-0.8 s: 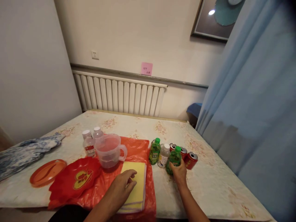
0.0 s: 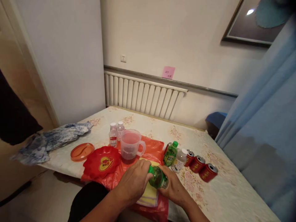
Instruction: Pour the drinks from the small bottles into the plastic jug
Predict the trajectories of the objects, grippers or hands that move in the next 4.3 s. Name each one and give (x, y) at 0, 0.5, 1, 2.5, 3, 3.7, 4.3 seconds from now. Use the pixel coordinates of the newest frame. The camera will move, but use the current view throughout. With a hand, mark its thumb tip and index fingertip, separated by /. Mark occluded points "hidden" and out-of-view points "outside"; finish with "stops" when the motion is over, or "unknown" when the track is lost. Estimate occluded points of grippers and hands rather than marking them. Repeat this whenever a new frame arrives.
green tea bottle: (158, 177) (147, 169) (142, 164) (148, 127) (146, 127) (145, 145) (145, 160)
green bottle cap: (151, 169) (138, 167) (126, 165) (121, 177) (121, 176) (122, 156) (131, 159)
left hand: (149, 173)/(150, 171) (134, 169)/(143, 161) (127, 163)/(124, 167) (122, 180)/(126, 176) (121, 179)/(125, 170) (122, 160)/(124, 154) (130, 162)/(135, 157)
right hand: (160, 186)/(154, 170) (152, 174)/(143, 162) (150, 167)/(140, 158) (146, 129)/(142, 128) (142, 129)/(140, 128) (150, 149)/(143, 140) (153, 165)/(145, 156)

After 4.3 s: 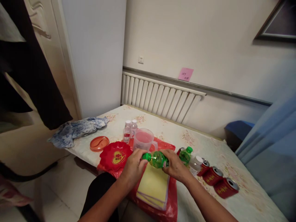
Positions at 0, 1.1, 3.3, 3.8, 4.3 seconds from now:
green tea bottle: (159, 160) (166, 164) (139, 125) stops
green bottle cap: (146, 157) (158, 152) (142, 117) stops
left hand: (145, 159)/(149, 155) (156, 157)/(161, 152) unknown
right hand: (166, 166)/(158, 156) (167, 176)/(161, 157) (139, 129)/(140, 125) (139, 131)/(140, 125) (153, 139)/(155, 135)

